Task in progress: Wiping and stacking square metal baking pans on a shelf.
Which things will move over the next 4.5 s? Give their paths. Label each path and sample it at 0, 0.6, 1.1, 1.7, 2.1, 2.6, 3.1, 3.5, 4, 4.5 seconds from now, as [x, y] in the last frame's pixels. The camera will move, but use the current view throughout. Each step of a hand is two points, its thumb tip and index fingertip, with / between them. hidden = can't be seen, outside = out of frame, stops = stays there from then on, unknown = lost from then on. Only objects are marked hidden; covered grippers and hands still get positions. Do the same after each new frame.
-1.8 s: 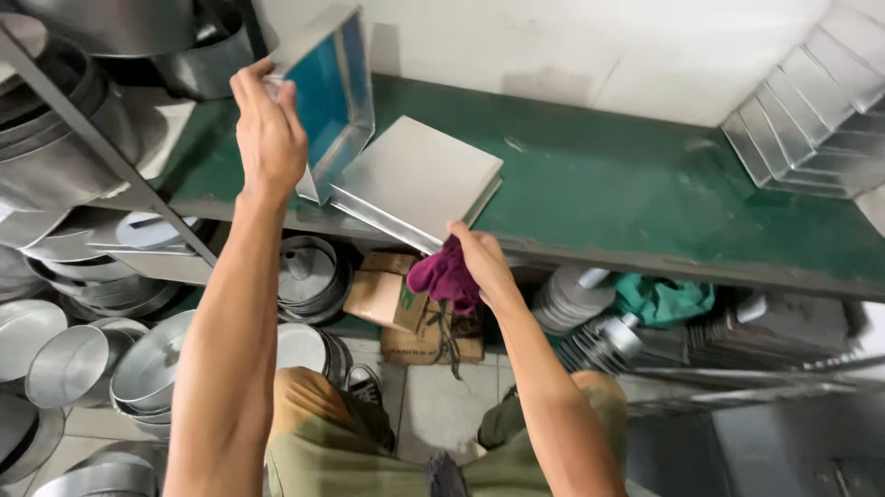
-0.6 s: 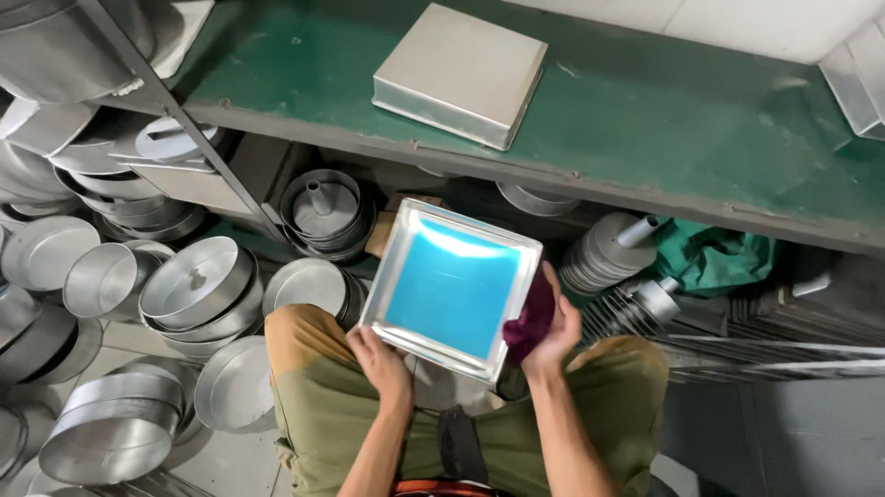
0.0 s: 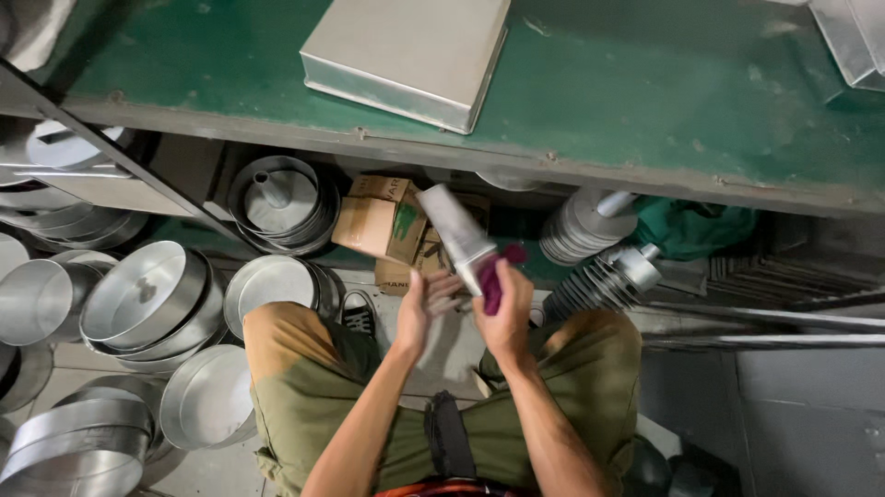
square metal pan with blue interior: [459, 237] [430, 279] [423, 262] [442, 257] [447, 270] [434, 280] [420, 275] [447, 283] [439, 276] [425, 286]
magenta cloth: [495, 276] [470, 295] [517, 280] [409, 304] [452, 263] [476, 252] [472, 244] [428, 291] [456, 273] [426, 250]
left hand: [413, 268]/[449, 270] [387, 294]/[403, 294] [370, 298]/[397, 281] [394, 308]/[417, 292] [396, 301]/[426, 283] [385, 297]/[408, 294] [366, 296]/[392, 298] [421, 310]/[406, 301] [388, 277]/[413, 293] [396, 283]/[426, 292]
right hand: [484, 294]/[502, 264] [464, 304]/[470, 280] [541, 285]/[560, 251] [396, 350]/[385, 328] [426, 307]/[421, 303] [473, 285]/[465, 277] [482, 265]/[470, 253] [414, 316]/[403, 304] [445, 303]/[444, 272] [418, 284]/[410, 257]

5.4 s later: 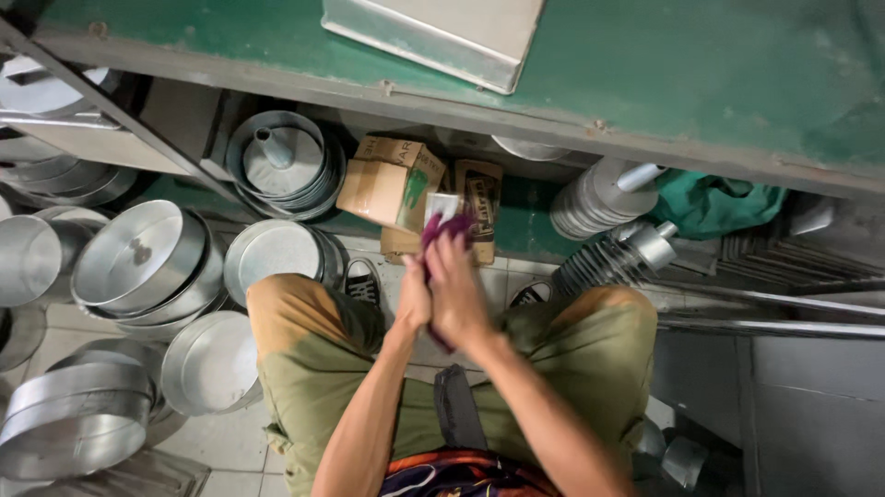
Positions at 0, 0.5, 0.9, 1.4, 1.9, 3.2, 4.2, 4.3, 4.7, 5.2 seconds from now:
square metal pan with blue interior: [442, 255] [447, 259] [433, 249] [450, 264] [487, 234] [452, 266] [434, 263] [437, 265] [444, 266] [414, 276]
magenta cloth: [448, 237] [450, 228] [432, 270] [470, 234] [470, 262] [502, 262] [470, 228] [478, 230] [476, 254] [449, 253]
left hand: [407, 245]/[441, 237] [419, 269]/[442, 259] [375, 242]/[437, 247] [438, 275]/[439, 290] [415, 251]/[438, 266] [387, 251]/[394, 280] [374, 245]/[389, 269] [382, 246]/[392, 271] [384, 250]/[392, 274] [358, 259]/[369, 289]
right hand: [434, 277]/[426, 246] [443, 224]/[443, 192] [428, 305]/[417, 277] [475, 198]/[452, 196] [448, 225]/[467, 227] [514, 235]/[507, 232] [471, 224]/[471, 201] [475, 237]/[474, 218] [483, 245]/[482, 221] [457, 244]/[458, 217]

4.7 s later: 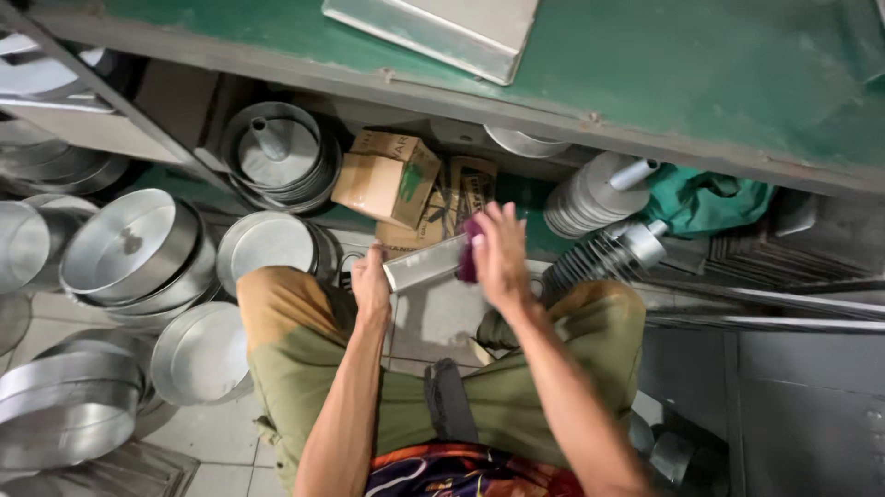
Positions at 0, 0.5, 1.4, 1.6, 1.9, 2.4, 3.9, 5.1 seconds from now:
square metal pan with blue interior: [440, 261] [410, 270] [470, 265] [453, 276] [454, 271] [448, 266] [435, 264] [462, 270]
magenta cloth: [472, 248] [445, 246] [481, 272] [458, 268] [475, 251] [513, 251] [474, 226] [489, 262]
left hand: [380, 244]/[388, 268] [354, 252]/[364, 282] [437, 274]/[450, 279] [417, 241]/[417, 283] [404, 245]/[401, 279] [389, 244]/[389, 271] [374, 241]/[378, 264] [413, 255]/[414, 254]
right hand: [479, 240]/[478, 216] [453, 236]/[455, 210] [480, 254]/[483, 268] [455, 260]/[455, 253] [469, 248]/[467, 238] [534, 221]/[532, 223] [472, 240]/[471, 226] [484, 258]/[491, 246]

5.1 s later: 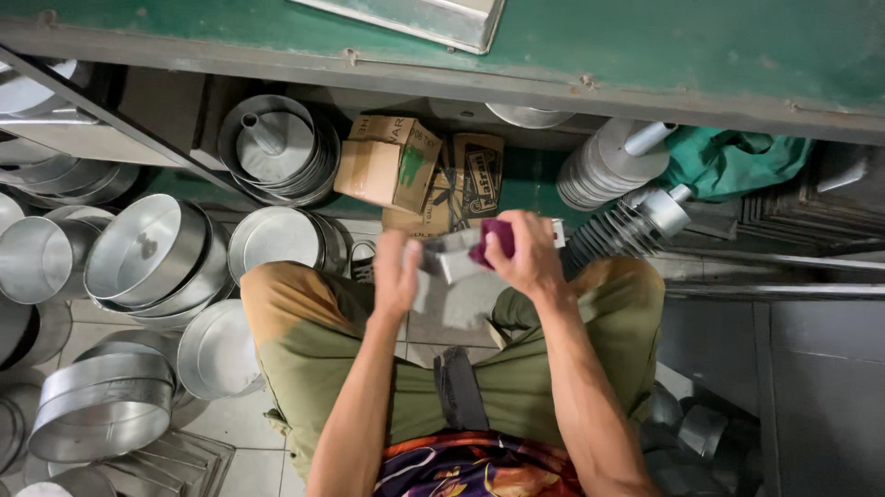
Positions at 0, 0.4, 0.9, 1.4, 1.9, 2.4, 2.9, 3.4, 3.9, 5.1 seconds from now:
square metal pan with blue interior: [467, 253] [479, 251] [454, 256] [449, 253] [461, 250] [480, 261] [481, 259] [453, 235] [443, 222] [467, 247]
magenta cloth: [494, 243] [441, 238] [486, 228] [509, 237] [505, 241] [430, 269] [430, 268] [548, 218] [539, 230] [456, 195]
left hand: [416, 242]/[418, 240] [414, 234]/[432, 265] [405, 237]/[406, 265] [386, 232]/[387, 260] [403, 237]/[405, 228] [408, 244]/[415, 277] [410, 238]/[414, 266] [362, 237]/[384, 240] [365, 227]/[394, 221] [397, 224]/[422, 239]
right hand: [488, 239]/[495, 225] [429, 253]/[426, 227] [471, 230]/[462, 211] [518, 211]/[493, 199] [503, 223]/[508, 228] [425, 258]/[425, 243] [423, 259]/[421, 240] [564, 197]/[551, 210] [553, 209]/[543, 220] [436, 236]/[433, 203]

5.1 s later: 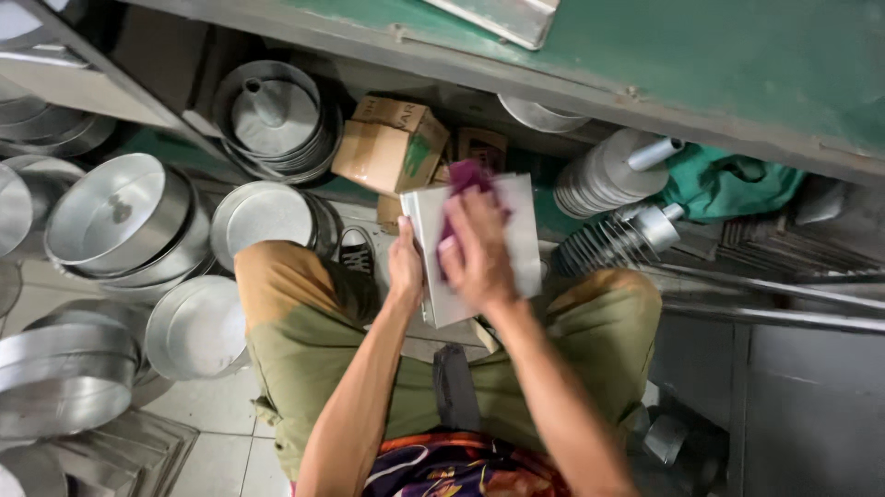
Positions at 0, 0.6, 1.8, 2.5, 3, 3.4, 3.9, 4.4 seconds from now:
square metal pan with blue interior: [470, 248] [458, 228] [461, 236] [432, 217] [523, 240] [712, 194] [771, 264] [625, 267]
magenta cloth: [470, 196] [431, 229] [437, 234] [534, 284] [620, 362] [738, 324] outside [583, 183]
left hand: [401, 218]/[425, 236] [379, 217]/[405, 230] [385, 222]/[412, 238] [351, 192]/[380, 187] [418, 251]/[405, 219] [862, 402]/[705, 164] [680, 271]/[696, 109] [540, 249]/[558, 131]
right hand: [445, 235]/[445, 202] [403, 274]/[393, 243] [411, 271]/[403, 239] [517, 244]/[516, 226] [652, 296]/[664, 336] [674, 321]/[729, 314] outside [557, 189]/[582, 138]

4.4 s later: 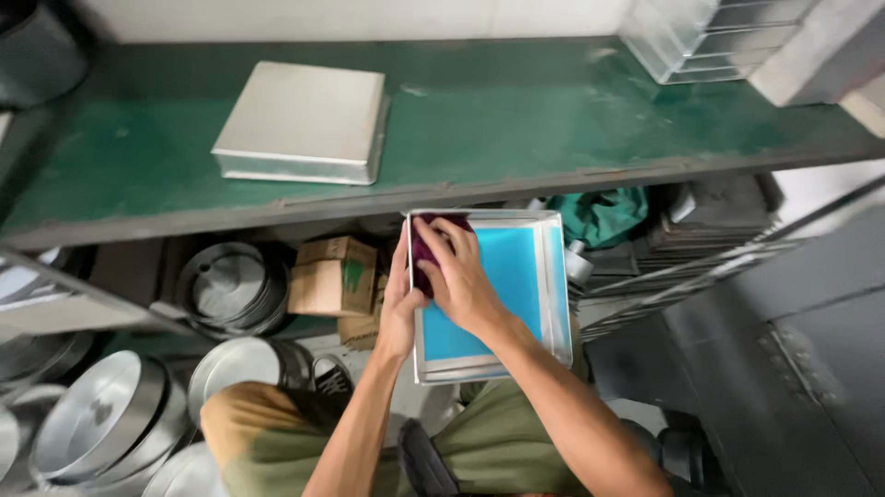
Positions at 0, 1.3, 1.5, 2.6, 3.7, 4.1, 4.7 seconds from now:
square metal pan with blue interior: [488, 295] [438, 316] [457, 322] [434, 314] [640, 132] outside outside
magenta cloth: [434, 248] [448, 247] [389, 282] [396, 325] [673, 251] [839, 30] outside
left hand: [422, 304]/[404, 222] [370, 320]/[329, 264] [382, 313]/[353, 253] [370, 317]/[340, 269] outside/[553, 21] outside outside
right hand: [421, 259]/[417, 221] [465, 248]/[452, 235] [399, 287]/[379, 262] [407, 360]/[386, 334] [669, 222]/[728, 179] outside outside

